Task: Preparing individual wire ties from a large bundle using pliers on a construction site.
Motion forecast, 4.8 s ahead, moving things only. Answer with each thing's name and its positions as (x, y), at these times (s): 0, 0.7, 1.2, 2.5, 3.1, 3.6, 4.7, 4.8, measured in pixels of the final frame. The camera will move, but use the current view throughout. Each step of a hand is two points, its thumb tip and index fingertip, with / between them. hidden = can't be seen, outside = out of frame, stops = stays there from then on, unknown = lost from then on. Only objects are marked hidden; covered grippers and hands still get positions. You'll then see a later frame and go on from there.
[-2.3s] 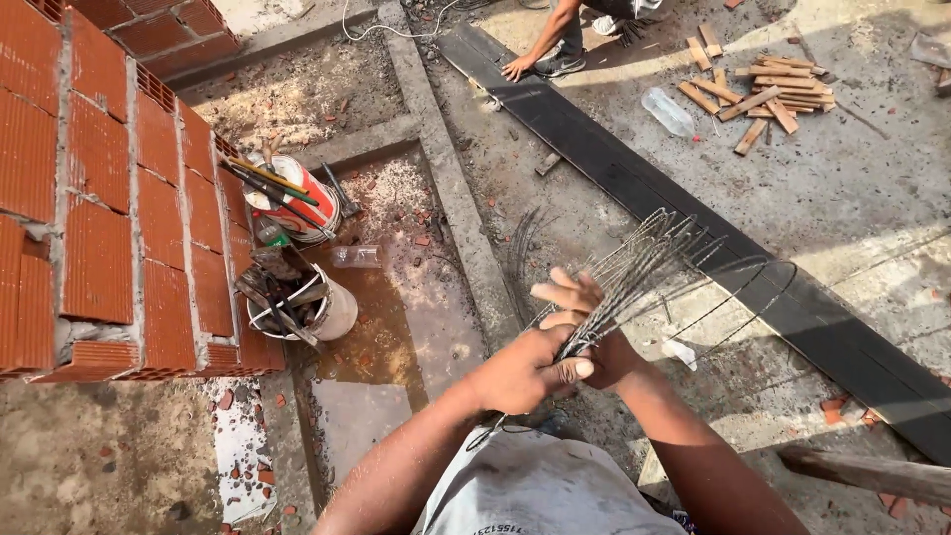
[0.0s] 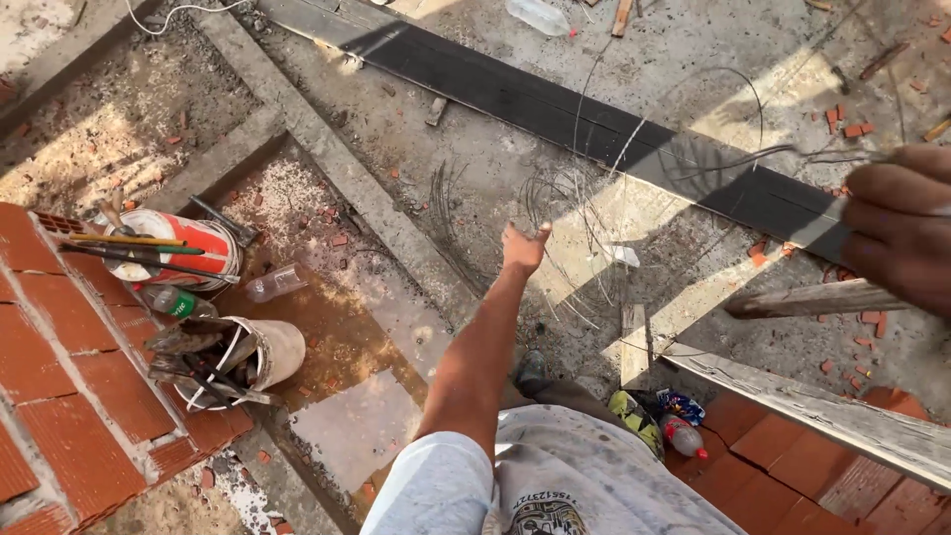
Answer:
coiled bundle of tie wire: (562, 238) (521, 247) stops
long black pliers with orange bands: (208, 382) (208, 382) (208, 382) (208, 382) (208, 382) (190, 367) (408, 320) (438, 333)
single strand of tie wire: (788, 150) (468, 323) (376, 387) (193, 402) (249, 410) (273, 431) (300, 395) (279, 352)
left hand: (549, 228)/(506, 223) (446, 369)/(462, 327) (362, 403)/(374, 400) (149, 439)/(160, 439) (171, 417)/(185, 425) (211, 385)/(196, 394) (296, 414)/(320, 371) (266, 387)/(293, 346)
right hand: (830, 231)/(869, 237) (533, 340)/(534, 353) (387, 391)/(391, 386) (222, 390)/(237, 373) (269, 392)/(289, 392) (294, 414)/(307, 407) (357, 352)/(367, 292) (390, 359)/(410, 297)

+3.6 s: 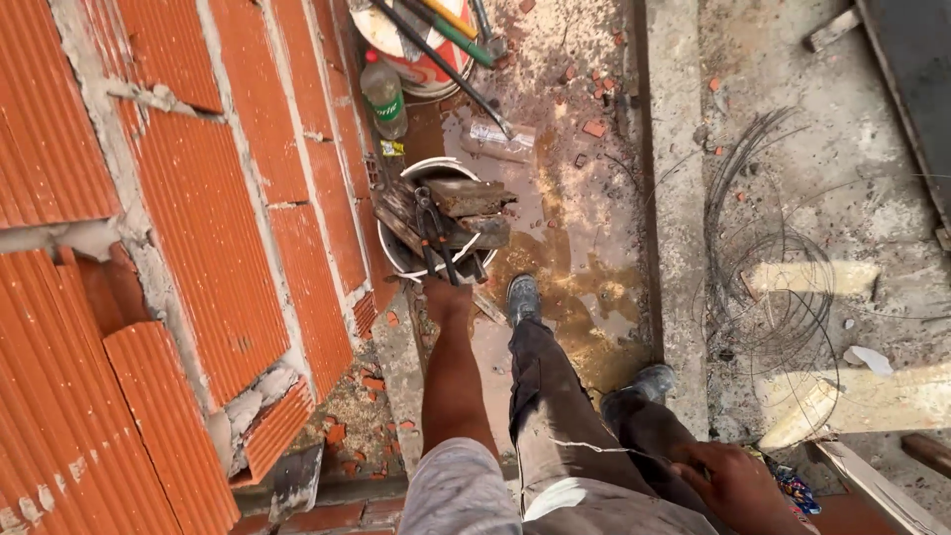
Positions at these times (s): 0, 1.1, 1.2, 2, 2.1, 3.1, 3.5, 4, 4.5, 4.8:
long black pliers with orange bands: (434, 238) outside outside outside outside outside outside outside outside outside
single strand of tie wire: (602, 447) outside outside outside outside outside outside outside outside outside
left hand: (469, 288)/(442, 285) outside outside outside outside outside outside outside outside outside
right hand: (674, 471)/(675, 458) outside outside outside outside outside outside outside outside outside

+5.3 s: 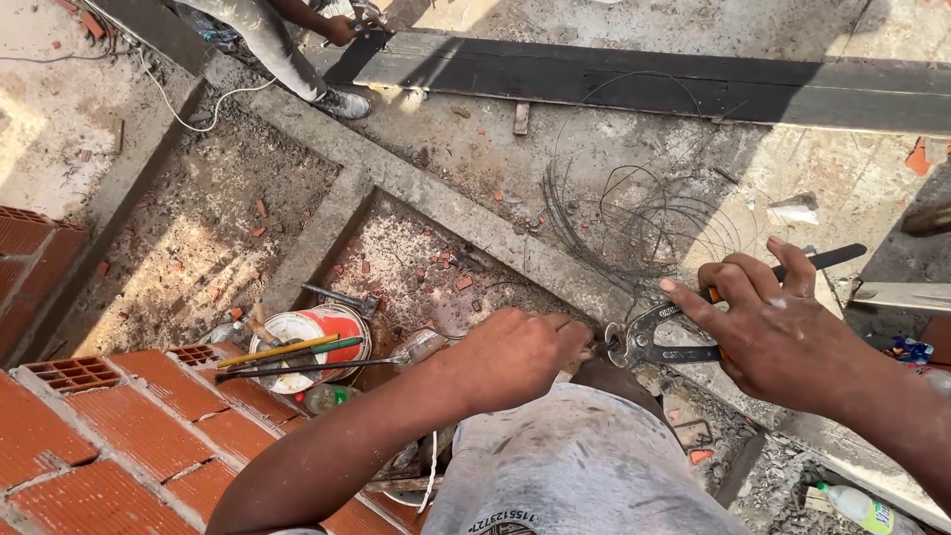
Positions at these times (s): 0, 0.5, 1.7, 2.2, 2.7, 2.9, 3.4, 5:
long black pliers with orange bands: (695, 327) (653, 374) (633, 310) (652, 285) (638, 269) (636, 290) (670, 285) hidden
single strand of tie wire: (591, 345) (584, 316) (548, 371) (551, 351) (502, 337) (482, 332) (474, 321) (602, 290)
left hand: (550, 345)/(560, 351) (529, 331)/(568, 318) (562, 377)/(505, 403) (559, 359)/(517, 389) (443, 410)/(465, 344) (418, 372)/(416, 366) (370, 364)/(364, 339) (594, 290)/(591, 301)
right hand: (731, 344)/(672, 287) (658, 392)/(629, 346) (656, 326)/(607, 272) (675, 261)/(634, 249) (660, 292)/(617, 236) (666, 320)/(615, 259) (692, 315)/(654, 249) unknown

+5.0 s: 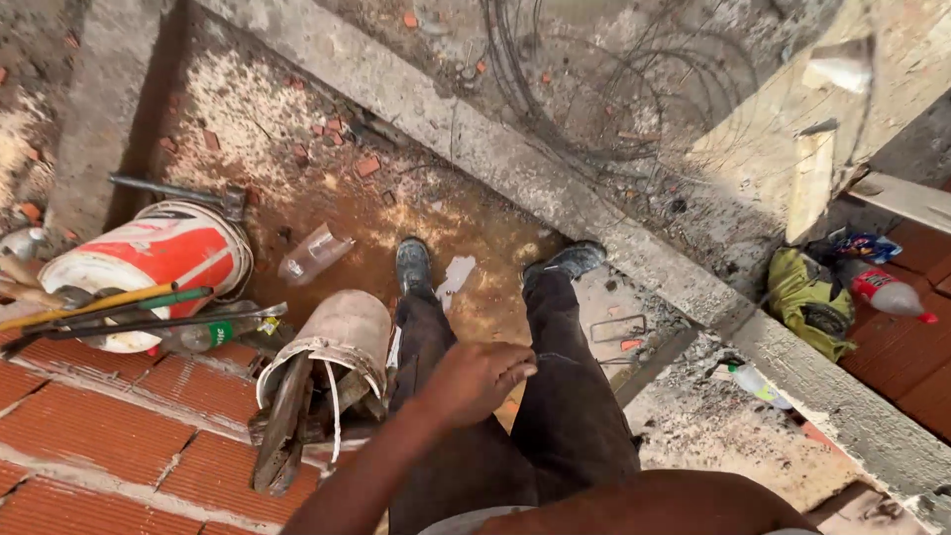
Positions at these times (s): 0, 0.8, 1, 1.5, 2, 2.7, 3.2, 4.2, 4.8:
single strand of tie wire: (542, 357) (484, 248) (483, 249) (481, 250) (480, 250) (478, 242) (536, 278) (501, 294) (534, 249)
long strands of tie wire: hidden (526, 148) (530, 152) (530, 136) (519, 144) (515, 297) (609, 314) (641, 195) (653, 273)
left hand: (529, 369)/(524, 365) (488, 338)/(494, 351) unknown

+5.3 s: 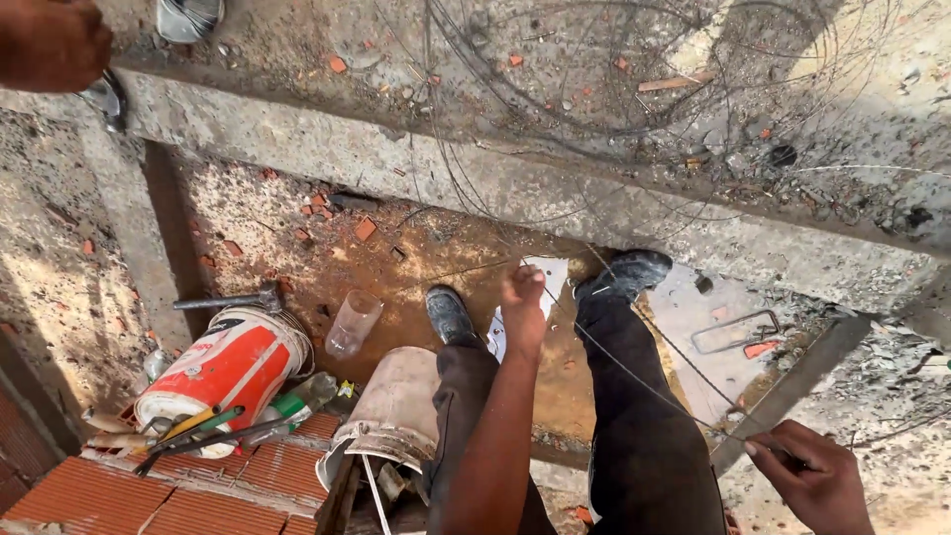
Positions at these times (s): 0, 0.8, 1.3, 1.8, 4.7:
single strand of tie wire: (498, 265) (465, 448) hidden hidden hidden
long strands of tie wire: (698, 416) (833, 438) hidden hidden hidden
left hand: (540, 276)/(520, 260) outside unknown
right hand: (750, 445)/(752, 453) outside unknown

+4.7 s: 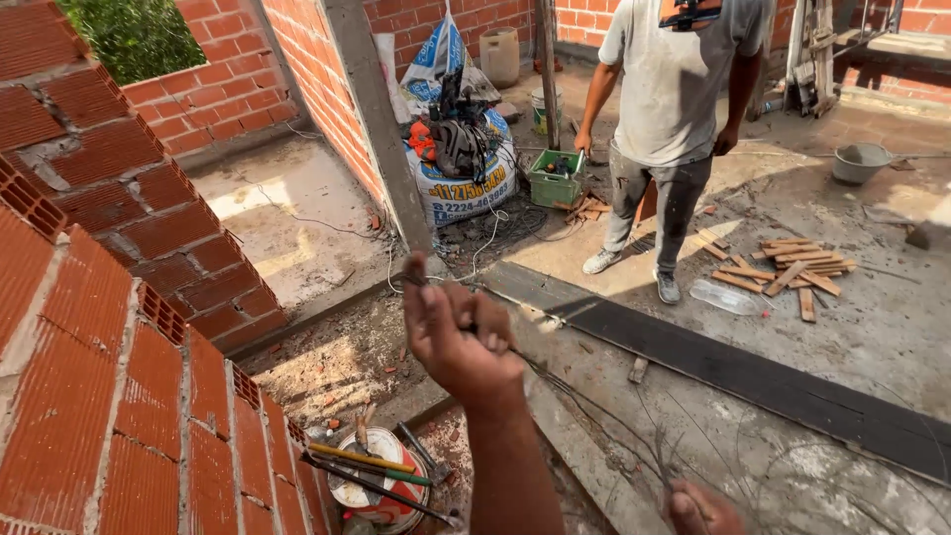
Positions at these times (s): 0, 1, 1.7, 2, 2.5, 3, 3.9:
long strands of tie wire: (528, 364) (528, 394) (521, 370) (508, 361) (549, 386) (538, 420) (557, 433)
left hand: (429, 297)/(418, 258) (494, 346)/(503, 342) (521, 351)/(531, 359) (507, 348)/(522, 357) (542, 364)/(560, 373) (524, 378)/(540, 387) (525, 401)/(540, 409)

